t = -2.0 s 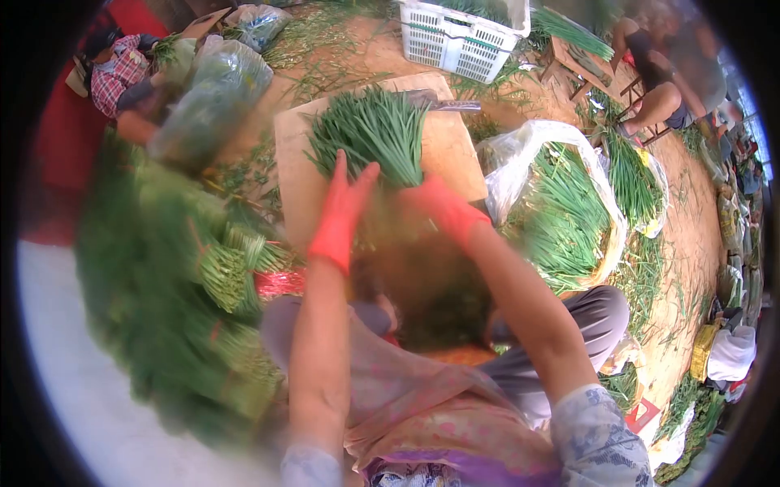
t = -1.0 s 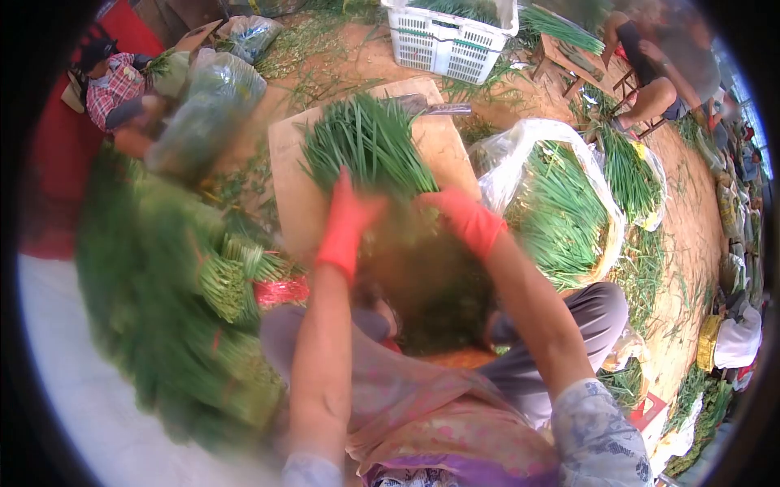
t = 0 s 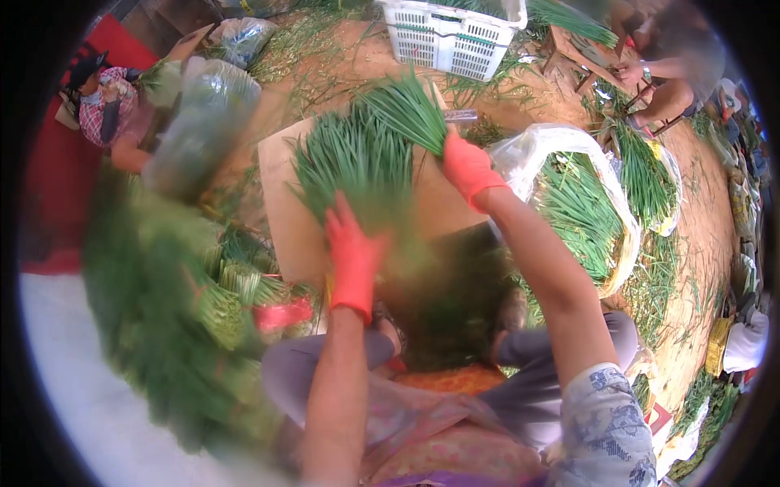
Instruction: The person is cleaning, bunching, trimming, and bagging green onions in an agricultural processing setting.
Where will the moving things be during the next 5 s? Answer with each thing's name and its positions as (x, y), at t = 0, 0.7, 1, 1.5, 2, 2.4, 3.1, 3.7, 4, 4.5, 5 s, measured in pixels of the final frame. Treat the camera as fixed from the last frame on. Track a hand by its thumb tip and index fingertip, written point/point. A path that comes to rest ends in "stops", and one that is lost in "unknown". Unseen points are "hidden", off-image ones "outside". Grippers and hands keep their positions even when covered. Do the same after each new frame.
large bunch of green onions: (362, 177) (348, 178) (354, 193) (361, 202) (366, 215) stops
left hand: (393, 233)/(332, 192) (378, 220)/(329, 194) (385, 248)/(330, 225) (382, 233)/(324, 219) (271, 322)/(265, 304) (318, 354)/(311, 357) (266, 344)/(269, 334) (407, 464)/(418, 459) (430, 473)/(434, 463) (426, 458)/(415, 456) (416, 438)/(416, 436)
right hand: (448, 156)/(452, 137) (380, 216)/(396, 214) (386, 236)/(404, 230) (389, 219)/(400, 214) (323, 323)/(317, 314) (291, 300)/(293, 297) (344, 346)/(346, 345) outside/(400, 482) (451, 481)/(417, 477) outside (424, 436)/(423, 426)

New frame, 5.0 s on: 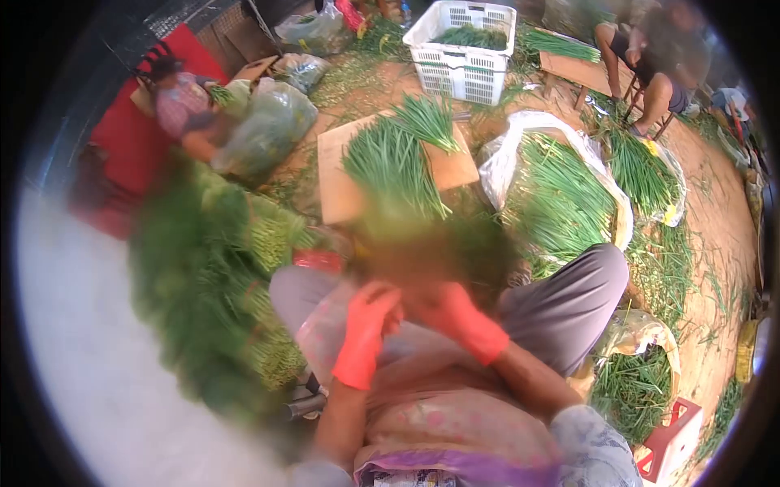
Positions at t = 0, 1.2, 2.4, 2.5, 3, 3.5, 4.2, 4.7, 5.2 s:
large bunch of green onions: (392, 173) (392, 173) (392, 173) (392, 173) (392, 173) (392, 173) (363, 165) (370, 163) (383, 171)
left hand: (398, 292)/(399, 292) (390, 271)/(390, 276) (349, 210)/(352, 213) (350, 209)/(353, 212) (350, 205)/(354, 209) (354, 187)/(360, 196) (364, 195)/(366, 193) (366, 193)/(367, 190) (355, 215)/(354, 211)
right hand: (408, 299)/(408, 294) (464, 241)/(467, 247) (429, 185)/(431, 188) (432, 185)/(434, 189) (439, 178)/(430, 183) (424, 176)/(425, 176) (338, 209)/(337, 207) (340, 206)/(342, 206) (364, 209)/(361, 208)

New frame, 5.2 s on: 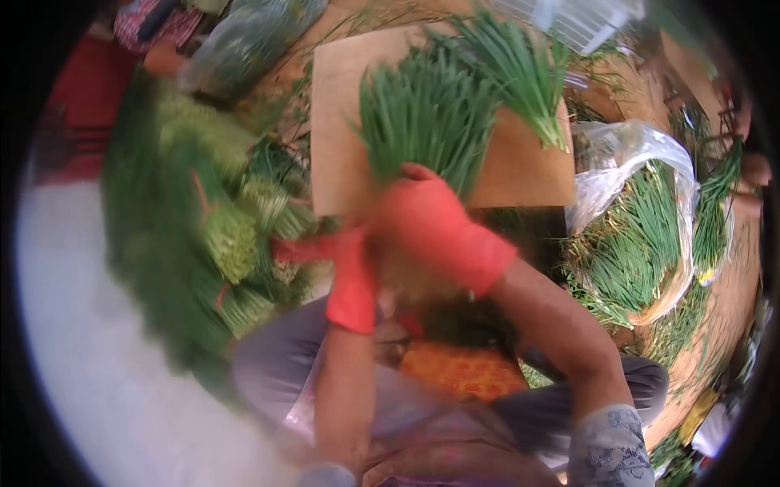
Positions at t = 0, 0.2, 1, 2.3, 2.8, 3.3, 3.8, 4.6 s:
left hand: (372, 221)/(370, 208) (380, 217)/(376, 211) (371, 222)/(362, 213) (379, 209)/(374, 196) (379, 208)/(378, 201) (375, 208)/(379, 202) (370, 209)/(375, 204) (379, 205)/(381, 197)
right hand: (390, 225)/(385, 222) (397, 213)/(392, 210) (395, 214)/(395, 210) (383, 208)/(387, 204) (384, 211)/(389, 206) (385, 214)/(390, 205) (383, 213)/(382, 202) (385, 207)/(385, 193)

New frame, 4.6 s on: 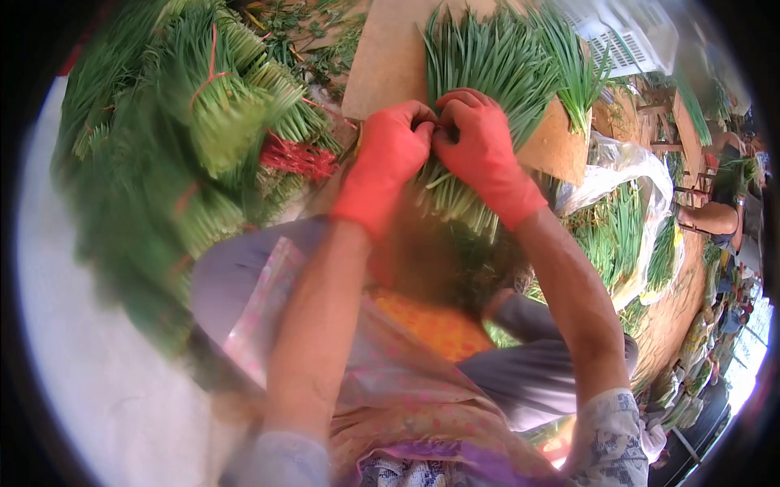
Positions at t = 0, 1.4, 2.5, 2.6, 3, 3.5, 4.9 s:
large bunch of green onions: (481, 95) (494, 105) (477, 72) (480, 66) (492, 76) (550, 37) (548, 71)
red plastic tie string: (434, 125) (453, 137) (451, 96) (447, 89) (470, 111) hidden (477, 69)
left hand: (430, 127)/(433, 120) (480, 171)/(436, 129) (454, 127)/(418, 89) (454, 122)/(423, 91) (453, 92)/(408, 62) (552, 117)/(519, 51) (504, 41)/(455, 20)
right hand: (439, 130)/(443, 116) (470, 135)/(471, 131) (471, 73)/(463, 78) (472, 69)/(463, 75) (522, 102)/(513, 108) (550, 90)/(559, 64) (538, 153)/(541, 134)

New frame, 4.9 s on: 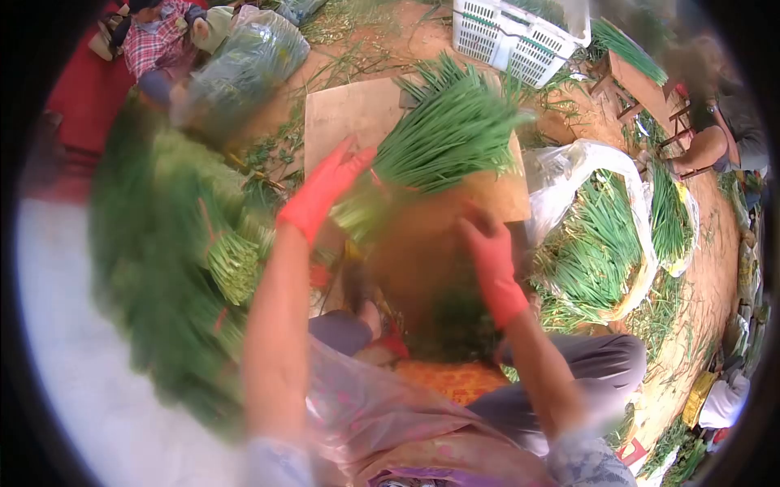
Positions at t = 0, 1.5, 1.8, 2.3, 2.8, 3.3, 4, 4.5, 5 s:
large bunch of green onions: (433, 146) (430, 145) (423, 147) (425, 145) (434, 142) (436, 141) (436, 139) (426, 133) (399, 205)
left hand: (374, 155)/(352, 140) (380, 212)/(360, 168) (381, 209)/(362, 169) (373, 192)/(364, 173) (370, 192)/(361, 177) (386, 202)/(366, 168) (370, 174)/(365, 163) (393, 189)/(370, 158) (391, 283)/(407, 269)
right hand: (455, 218)/(459, 198) (314, 120)/(304, 127) (411, 147)/(406, 135) (360, 172)/(355, 167) (349, 166)/(341, 172) (398, 182)/(387, 179) (356, 165)/(347, 172) (397, 193)/(383, 190) (406, 265)/(425, 219)

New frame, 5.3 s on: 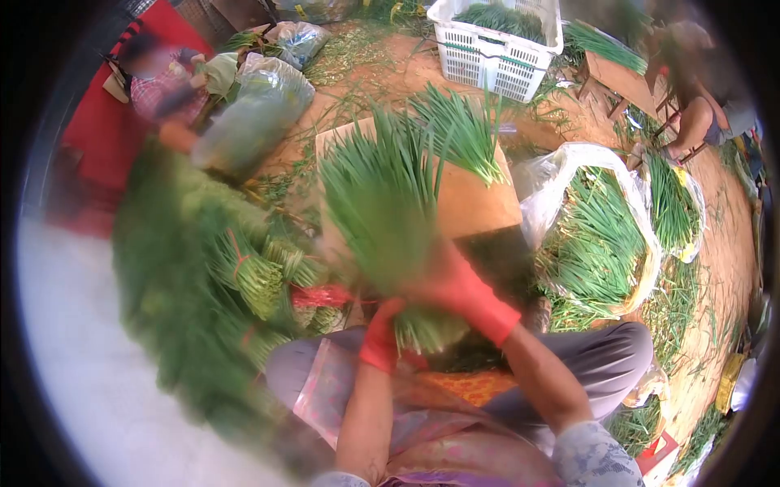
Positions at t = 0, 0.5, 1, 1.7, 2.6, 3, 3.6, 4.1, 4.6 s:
large bunch of green onions: (392, 225) (399, 234) (417, 263) (440, 266) (440, 272) (446, 283) (446, 293) (416, 292) (329, 204)
red plastic tie string: hidden hidden hidden hidden hidden hidden (448, 382) (415, 288) (386, 207)
left hand: (400, 298)/(417, 277) (408, 297)/(407, 274) (445, 351)/(434, 317) (452, 353)/(442, 319) (447, 370)/(449, 332) (446, 381)/(451, 339) (436, 385)/(452, 344) (406, 366)/(440, 347) (375, 269)/(384, 247)
right hand: (405, 284)/(428, 226) (410, 302)/(395, 273) (438, 264)/(418, 239) (468, 271)/(478, 258) (544, 247)/(529, 217) (502, 223)/(496, 210) (536, 257)/(530, 241) (492, 331)/(512, 277) (422, 235)/(407, 188)

